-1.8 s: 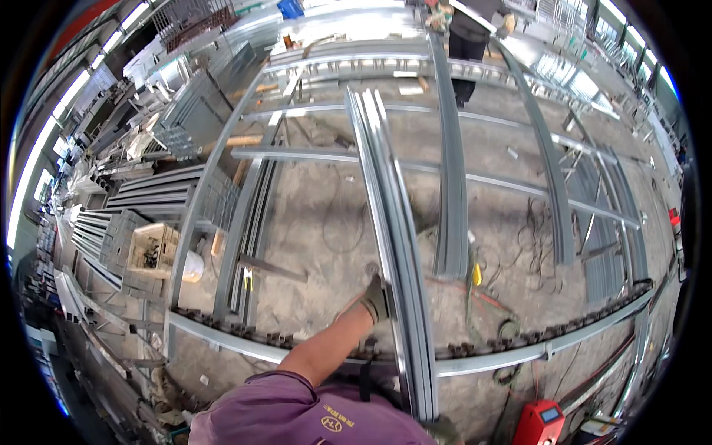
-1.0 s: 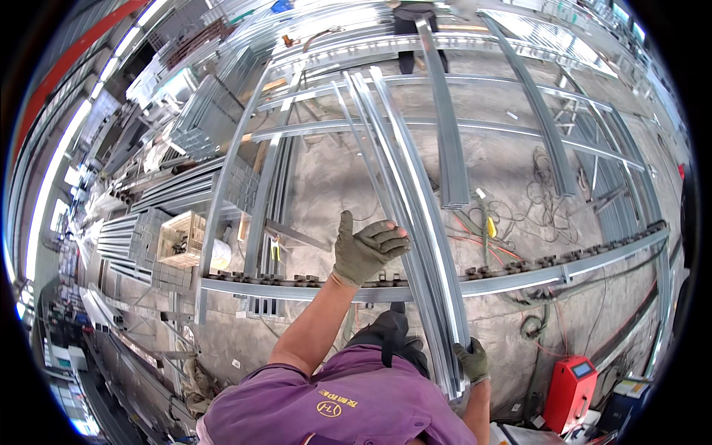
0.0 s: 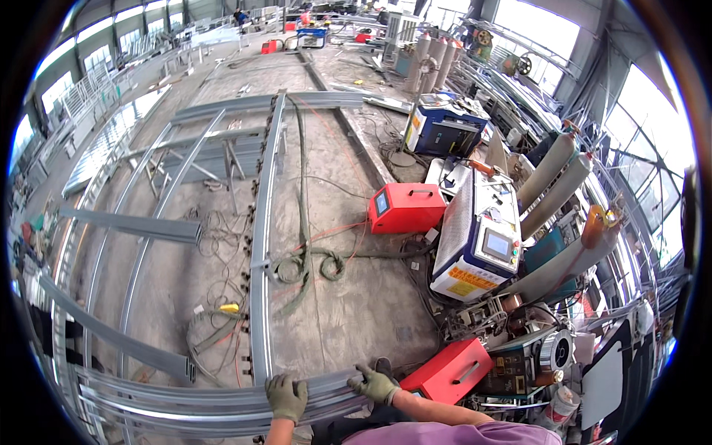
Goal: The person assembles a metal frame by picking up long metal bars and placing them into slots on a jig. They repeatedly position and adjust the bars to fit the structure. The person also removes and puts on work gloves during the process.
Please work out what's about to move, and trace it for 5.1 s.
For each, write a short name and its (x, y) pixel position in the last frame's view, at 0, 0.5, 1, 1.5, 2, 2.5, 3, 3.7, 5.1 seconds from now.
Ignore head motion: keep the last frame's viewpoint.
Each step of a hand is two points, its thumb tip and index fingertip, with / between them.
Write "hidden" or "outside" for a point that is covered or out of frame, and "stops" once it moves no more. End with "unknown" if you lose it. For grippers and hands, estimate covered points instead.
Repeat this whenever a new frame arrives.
bundle of thin metal bars: (206, 408) (205, 412) (212, 413) (193, 412) (183, 402) (198, 406) (200, 416) (190, 433) (190, 433)
thin metal bar: hidden hidden hidden hidden hidden hidden hidden (178, 412) (170, 386)
left hand: (302, 383)/(293, 378) (303, 370)/(295, 374) (315, 358)/(307, 365) (292, 391)/(286, 390) (294, 405)/(309, 402) (287, 406)/(294, 404) (291, 428)/(278, 440) (242, 403)/(257, 403) (204, 383)/(214, 392)
right hand: (348, 383)/(357, 365) (386, 359)/(385, 353) (413, 339)/(415, 340) (353, 396)/(342, 381) (352, 396)/(340, 381) (337, 385)/(332, 375) (339, 397)/(345, 384) (360, 407)/(365, 395) (265, 421)/(259, 408)

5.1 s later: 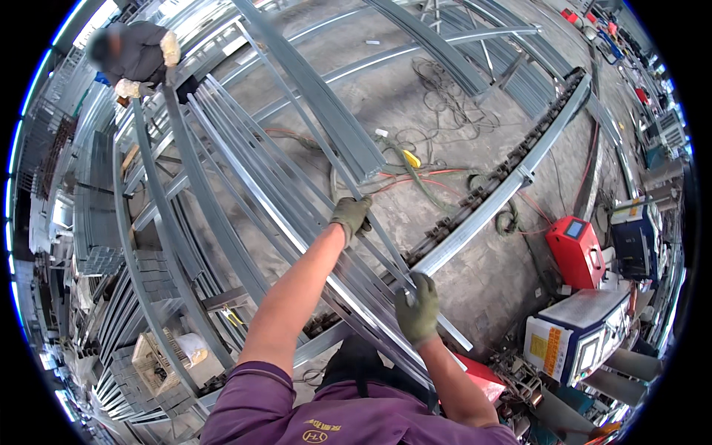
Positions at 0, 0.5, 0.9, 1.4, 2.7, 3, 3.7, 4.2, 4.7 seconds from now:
thin metal bar: (338, 167) (348, 161) (353, 137) (358, 133) (350, 130) (353, 114) stops
thin metal bar: (317, 195) (325, 192) (325, 194) (332, 198) (343, 199) (330, 196) (272, 156) (258, 144) (307, 168)
left hand: (372, 197)/(370, 212) (387, 188)/(387, 198) (407, 171)/(405, 183) (402, 171)/(405, 183) (400, 174)/(383, 177) (380, 191)/(349, 182) (318, 160)/(318, 165) (324, 167)/(313, 168) (350, 196)/(347, 208)
right hand: (403, 288)/(416, 273) (433, 296)/(438, 286) (430, 294)/(433, 290) (427, 295)/(428, 292) (435, 300)/(435, 295) (439, 329)/(446, 328) (404, 300)/(418, 303) (363, 261)/(377, 265) (431, 314)/(439, 312)

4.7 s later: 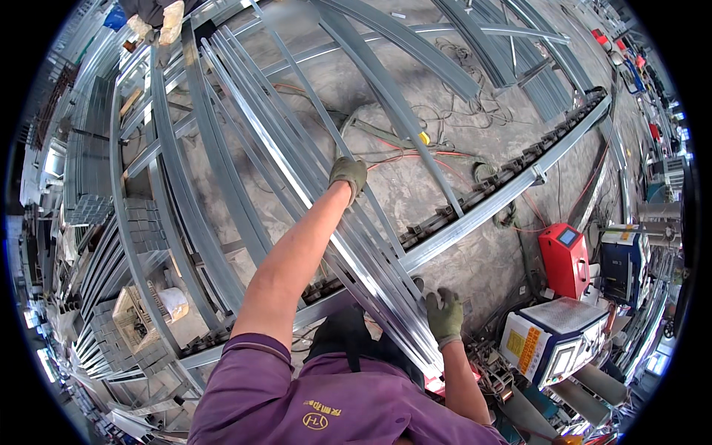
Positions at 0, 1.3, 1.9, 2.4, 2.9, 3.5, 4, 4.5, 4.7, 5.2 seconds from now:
bundle of thin metal bars: (306, 195) (306, 195) (306, 195) (306, 195) (288, 214) (287, 207) (285, 207) (266, 181) (273, 181) (268, 191)
thin metal bar: (329, 125) (329, 107) stops
thin metal bar: hidden (315, 148) (286, 120) (298, 148) (281, 132) stops
left hand: (361, 161)/(356, 173) (357, 184)/(351, 193) (294, 111)/(301, 116) (318, 174)/(312, 176) (323, 163)/(312, 176) (287, 188)/(287, 185) (309, 171)/(291, 172) (290, 219)/(304, 226) (297, 218)/(312, 222) (303, 221)/(320, 222)
right hand: (430, 292)/(438, 290) (435, 310)/(437, 309) (371, 260)/(384, 265) (359, 256)/(368, 247) (380, 332)/(395, 327) (372, 335)/(389, 333) (372, 333)/(383, 334) (389, 329)/(380, 325) (389, 328)/(383, 322) (380, 340)/(391, 322)

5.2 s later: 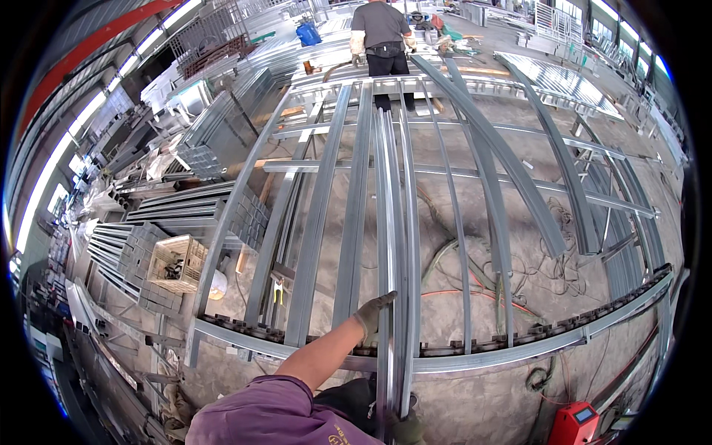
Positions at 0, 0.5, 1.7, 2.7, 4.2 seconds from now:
bundle of thin metal bars: (397, 250) (408, 250) (571, 272) (566, 225) (566, 225)
thin metal bar: (415, 222) (415, 222) (415, 222) (415, 222) (368, 195)
thin metal bar: hidden hidden hidden (524, 231) (231, 260)
left hand: (392, 294)/(402, 302) (405, 303)/(414, 312) (567, 265)/(564, 276) (538, 292)/(537, 299) (263, 284)/(264, 289)
right hand: (389, 415)/(405, 409) (403, 430)/(424, 422) (569, 386)/(568, 382) (501, 403)/(498, 403) (386, 286)/(395, 303)

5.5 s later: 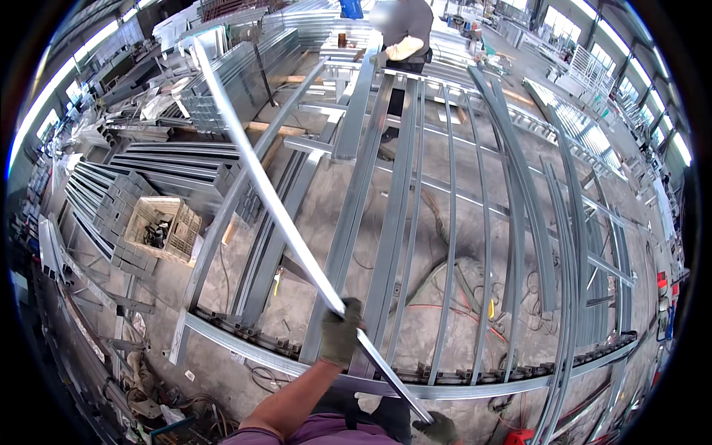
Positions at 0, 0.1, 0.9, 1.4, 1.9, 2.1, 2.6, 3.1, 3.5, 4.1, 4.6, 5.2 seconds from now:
bundle of thin metal bars: (570, 284) (570, 284) (570, 284) (570, 284) (570, 284) (570, 284) (570, 284) (570, 284) (570, 284) (564, 300) (555, 310) (538, 297)
thin metal bar: (291, 234) (315, 229) (430, 243) (418, 230) (386, 241) (372, 249) (360, 257) hidden hidden hidden hidden hidden
left hand: (355, 306)/(356, 306) (379, 315)/(379, 315) (435, 271)/(422, 269) (425, 255)/(415, 253) (394, 297)/(377, 298) (371, 296)/(357, 293) (351, 289)/(347, 280) (347, 280)/(337, 266) (347, 332)/(344, 323) (404, 361)/(399, 353) (470, 365)/(465, 358) (524, 362)/(520, 371)
right hand: (413, 421)/(421, 410) (417, 428)/(425, 418) (409, 403)/(411, 406) (402, 335)/(400, 350) (367, 327)/(367, 338) (373, 345)/(373, 346) (394, 378)/(390, 380) (442, 383)/(444, 381) (531, 407)/(541, 408) (530, 406)/(547, 404) (508, 415)/(517, 413) (470, 432)/(475, 431)

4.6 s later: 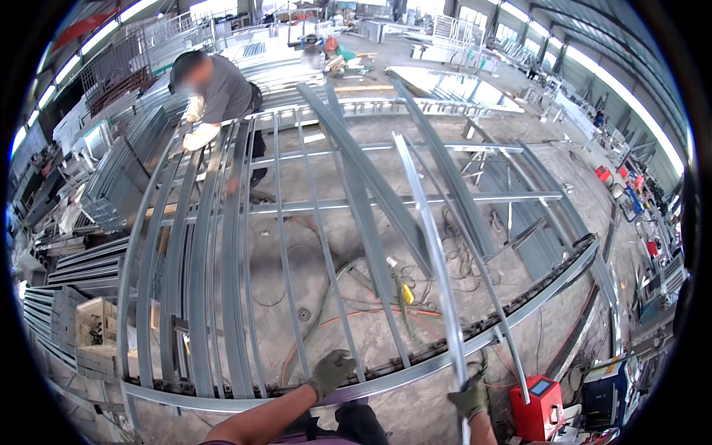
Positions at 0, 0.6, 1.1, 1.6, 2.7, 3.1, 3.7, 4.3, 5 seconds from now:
bundle of thin metal bars: (443, 273) (397, 274) (268, 251) (173, 326) (119, 395) (119, 356) (104, 367) (90, 385) (91, 396)
thin metal bar: hidden hidden hidden hidden hidden (124, 338) (148, 275) (147, 249) (137, 266)
left hand: (355, 363)/(352, 357) (422, 340)/(423, 351) (341, 352)/(351, 355) (250, 389)/(260, 385) (207, 434)/(211, 426) (173, 395)/(173, 385) (136, 384)/(139, 383) (134, 398)/(134, 396) (128, 403)/(131, 402)
right hand: (449, 395)/(463, 388) (400, 427)/(411, 424) (399, 423)/(415, 415) (405, 422)/(421, 411) (349, 443)/(354, 430) (312, 435)/(319, 428) (203, 371)/(213, 380) (168, 309)/(172, 318) (146, 312)/(148, 320)

